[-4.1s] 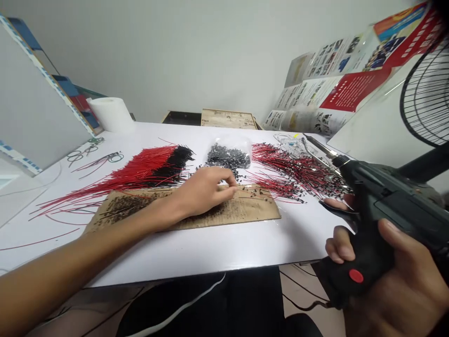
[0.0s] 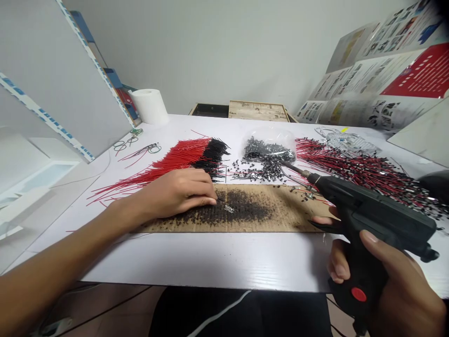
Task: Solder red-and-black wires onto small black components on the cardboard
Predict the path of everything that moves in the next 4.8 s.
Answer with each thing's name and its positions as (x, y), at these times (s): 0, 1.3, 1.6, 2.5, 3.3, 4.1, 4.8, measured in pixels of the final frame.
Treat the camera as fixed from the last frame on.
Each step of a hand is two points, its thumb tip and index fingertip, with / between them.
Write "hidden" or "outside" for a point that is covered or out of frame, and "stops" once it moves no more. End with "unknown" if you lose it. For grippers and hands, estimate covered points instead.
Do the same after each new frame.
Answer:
black soldering gun: (368, 219) (371, 218) (371, 216) (431, 211) (426, 212) (424, 212) (422, 210)
left hand: (215, 200)/(214, 203) (216, 199)/(216, 202) (211, 191)/(207, 194) (273, 180)/(270, 186) (259, 197)/(255, 201) (257, 205)/(253, 209) (259, 198)/(267, 206)
right hand: (355, 228)/(339, 252) (361, 224)/(350, 274) (360, 223)/(349, 270) (425, 218)/(364, 207) (413, 217)/(361, 214) (411, 217)/(371, 219) (410, 218)/(370, 222)

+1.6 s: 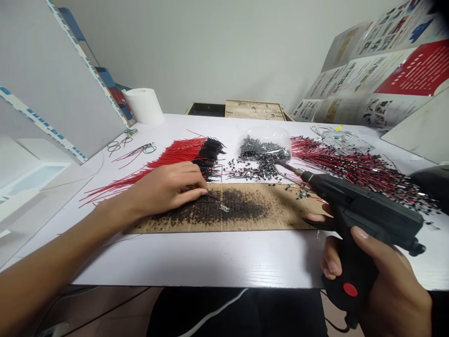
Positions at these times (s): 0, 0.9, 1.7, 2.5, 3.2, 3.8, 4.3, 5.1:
black soldering gun: (361, 213) (419, 207) (414, 208) (412, 208) stops
left hand: (205, 191)/(202, 194) (268, 179)/(266, 185) (254, 197)/(250, 200) (252, 204)/(249, 208) (254, 197)/(262, 205) (257, 204)/(251, 208) (255, 203)/(250, 204) (255, 198)/(247, 204)
right hand: (351, 220)/(341, 267) (413, 214)/(356, 204) (402, 213)/(353, 211) (400, 213)/(362, 216) (399, 214)/(362, 219) (398, 214)/(358, 215) (397, 214)/(358, 214) (399, 213)/(359, 211)

